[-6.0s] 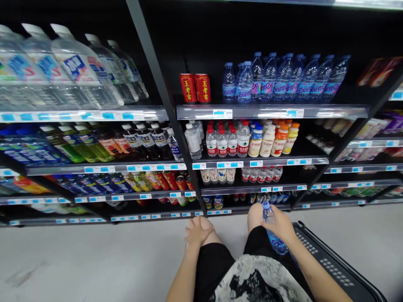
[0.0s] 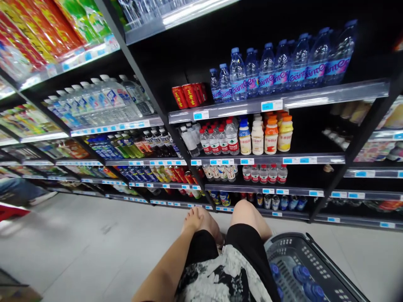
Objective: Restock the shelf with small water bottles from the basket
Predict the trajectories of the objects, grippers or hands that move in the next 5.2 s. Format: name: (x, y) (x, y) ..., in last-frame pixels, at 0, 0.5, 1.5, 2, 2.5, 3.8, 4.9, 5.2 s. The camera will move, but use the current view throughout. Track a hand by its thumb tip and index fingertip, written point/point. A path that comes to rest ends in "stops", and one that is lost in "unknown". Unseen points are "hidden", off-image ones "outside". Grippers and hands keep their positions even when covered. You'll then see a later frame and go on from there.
small blue-label water bottle: hidden hidden hidden (296, 240) (253, 193) (229, 227) (230, 232) (233, 231)
left hand: (201, 215)/(196, 208) (206, 219)/(201, 209) (203, 218)/(196, 209) (200, 219)/(194, 210) (197, 214)/(199, 209) (227, 243)/(226, 227) (227, 249)/(225, 228) (225, 244)/(226, 222)

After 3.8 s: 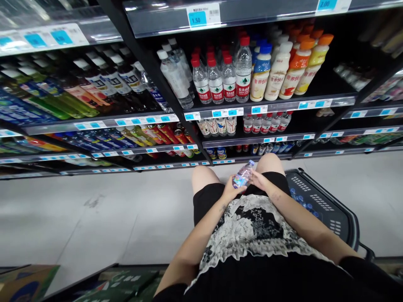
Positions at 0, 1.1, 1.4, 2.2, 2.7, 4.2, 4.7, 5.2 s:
small blue-label water bottle: (244, 175) (244, 179) (246, 178) (239, 183) (244, 164) outside outside outside
left hand: (246, 188)/(239, 176) (244, 192)/(237, 177) (241, 189)/(238, 172) (204, 178)/(195, 172) (183, 167)/(181, 168) (181, 166)/(186, 167) (192, 160)/(194, 162) (189, 162)/(193, 163)
right hand: (247, 169)/(245, 173) (244, 172)/(245, 173) (247, 169)/(245, 172) (236, 185)/(239, 182) (242, 166)/(241, 161) outside outside outside

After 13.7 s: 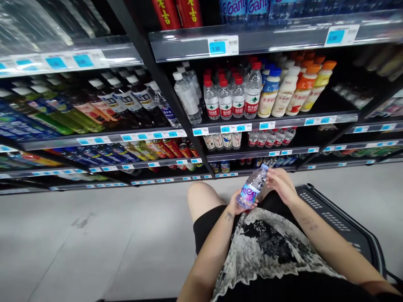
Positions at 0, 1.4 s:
small blue-label water bottle: (253, 187) (266, 194)
right hand: (266, 174)/(264, 170) (262, 195)/(265, 189)

